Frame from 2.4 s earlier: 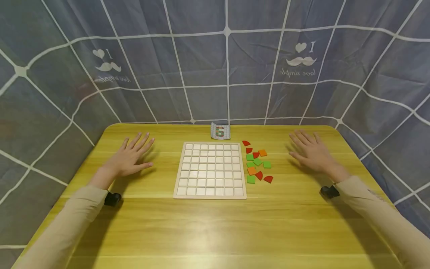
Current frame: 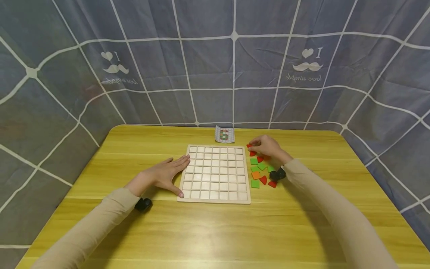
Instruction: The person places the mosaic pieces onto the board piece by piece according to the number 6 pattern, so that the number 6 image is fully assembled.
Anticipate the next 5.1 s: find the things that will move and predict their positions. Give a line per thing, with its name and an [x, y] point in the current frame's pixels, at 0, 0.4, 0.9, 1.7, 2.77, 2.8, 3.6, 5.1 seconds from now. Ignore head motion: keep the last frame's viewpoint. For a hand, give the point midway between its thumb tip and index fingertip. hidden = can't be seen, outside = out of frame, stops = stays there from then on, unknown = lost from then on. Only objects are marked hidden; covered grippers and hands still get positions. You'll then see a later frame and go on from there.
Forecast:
red quarter-circle tile: [249, 146] [249, 146] [249, 145] [239, 150] [224, 155] stops
right hand: [246, 147] [247, 148] [246, 147] [234, 152] [220, 157] [219, 157] [220, 158] [266, 156]

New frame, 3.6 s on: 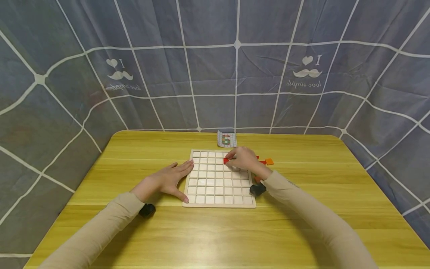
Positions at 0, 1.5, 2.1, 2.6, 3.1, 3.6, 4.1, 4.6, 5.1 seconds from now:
orange square tile: [269, 161] [269, 161] [269, 161] [270, 162] [270, 162] [265, 159] [253, 157] [239, 157] [227, 158]
right hand: [223, 162] [268, 160] [269, 162] [269, 163] [270, 163] [264, 161] [252, 159] [238, 160] [226, 160]

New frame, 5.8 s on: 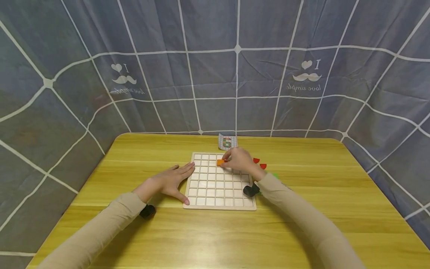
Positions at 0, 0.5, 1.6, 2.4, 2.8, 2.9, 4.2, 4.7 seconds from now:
right hand: [219, 164] [218, 164] [230, 162] [256, 167] [265, 175] [267, 178] [277, 194] [276, 194]

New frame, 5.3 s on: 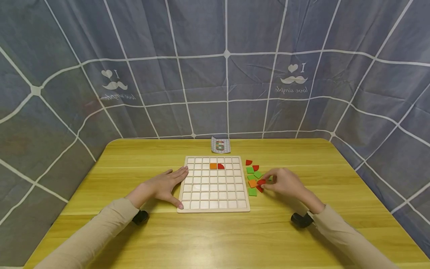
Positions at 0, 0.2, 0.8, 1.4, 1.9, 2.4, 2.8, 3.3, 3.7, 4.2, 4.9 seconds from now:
red quarter-circle tile: [261, 182] [256, 179] [236, 170] [218, 166] [208, 164] [205, 164] stops
right hand: [260, 185] [255, 182] [234, 173] [215, 168] [205, 166] [202, 166] [201, 166] [202, 166] [202, 167] [203, 167] [208, 162]

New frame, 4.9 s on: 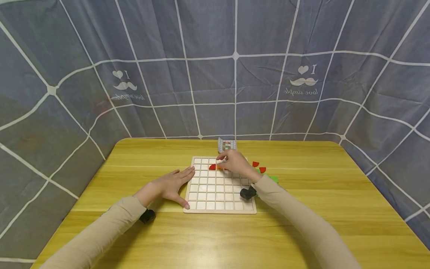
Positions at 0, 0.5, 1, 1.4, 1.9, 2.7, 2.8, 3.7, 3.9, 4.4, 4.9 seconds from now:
green square tile: [275, 180] [275, 180] [275, 180] [275, 180] [275, 180] [274, 179] [274, 180] [267, 170] [262, 167] [244, 162] [225, 163]
right hand: [215, 163] [239, 156] [257, 160] [269, 167] [273, 175] [273, 181] [273, 181] [266, 172] [261, 169] [242, 164] [223, 166]

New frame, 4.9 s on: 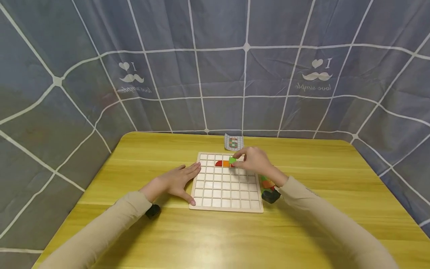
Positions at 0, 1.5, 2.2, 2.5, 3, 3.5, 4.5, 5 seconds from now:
green square tile: [232, 160] [219, 168] stops
right hand: [230, 163] [217, 169] [216, 171] [216, 172] [217, 170] [234, 161] [265, 172] [266, 182]

